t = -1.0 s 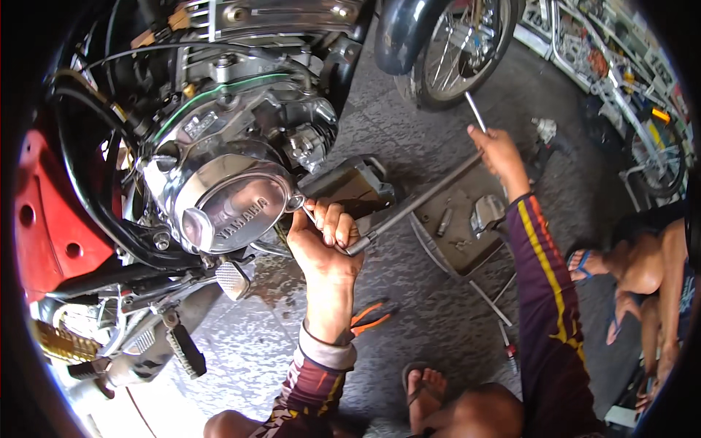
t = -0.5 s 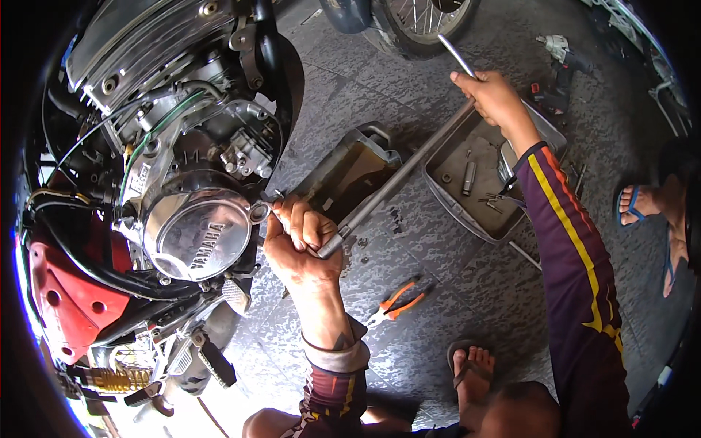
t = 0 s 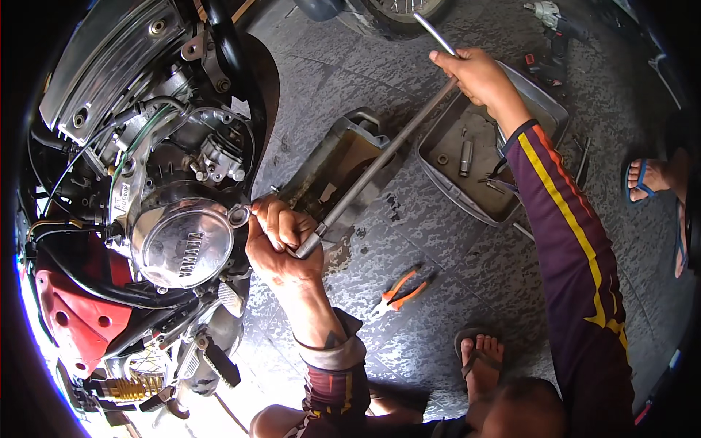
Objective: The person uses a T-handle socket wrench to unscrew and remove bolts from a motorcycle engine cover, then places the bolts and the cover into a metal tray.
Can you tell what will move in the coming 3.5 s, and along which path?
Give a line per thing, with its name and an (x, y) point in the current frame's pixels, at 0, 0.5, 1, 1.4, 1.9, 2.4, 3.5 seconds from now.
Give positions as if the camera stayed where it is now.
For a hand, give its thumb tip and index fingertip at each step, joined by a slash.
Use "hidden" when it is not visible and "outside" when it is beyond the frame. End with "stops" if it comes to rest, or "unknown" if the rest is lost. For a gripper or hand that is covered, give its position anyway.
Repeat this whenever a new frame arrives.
T-handle socket wrench: (381, 163) (378, 167) (362, 137) (419, 125) (467, 312) (478, 316) (409, 225)
thin steel hex key: (275, 236) (273, 235) (264, 241) (297, 222) (311, 221) hidden hidden
right hand: (430, 55)/(455, 72) (430, 62)/(452, 81) outside/(444, 5) (439, 1)/(463, 25) (527, 283)/(526, 299) (535, 302)/(530, 311) (476, 289)/(461, 275)

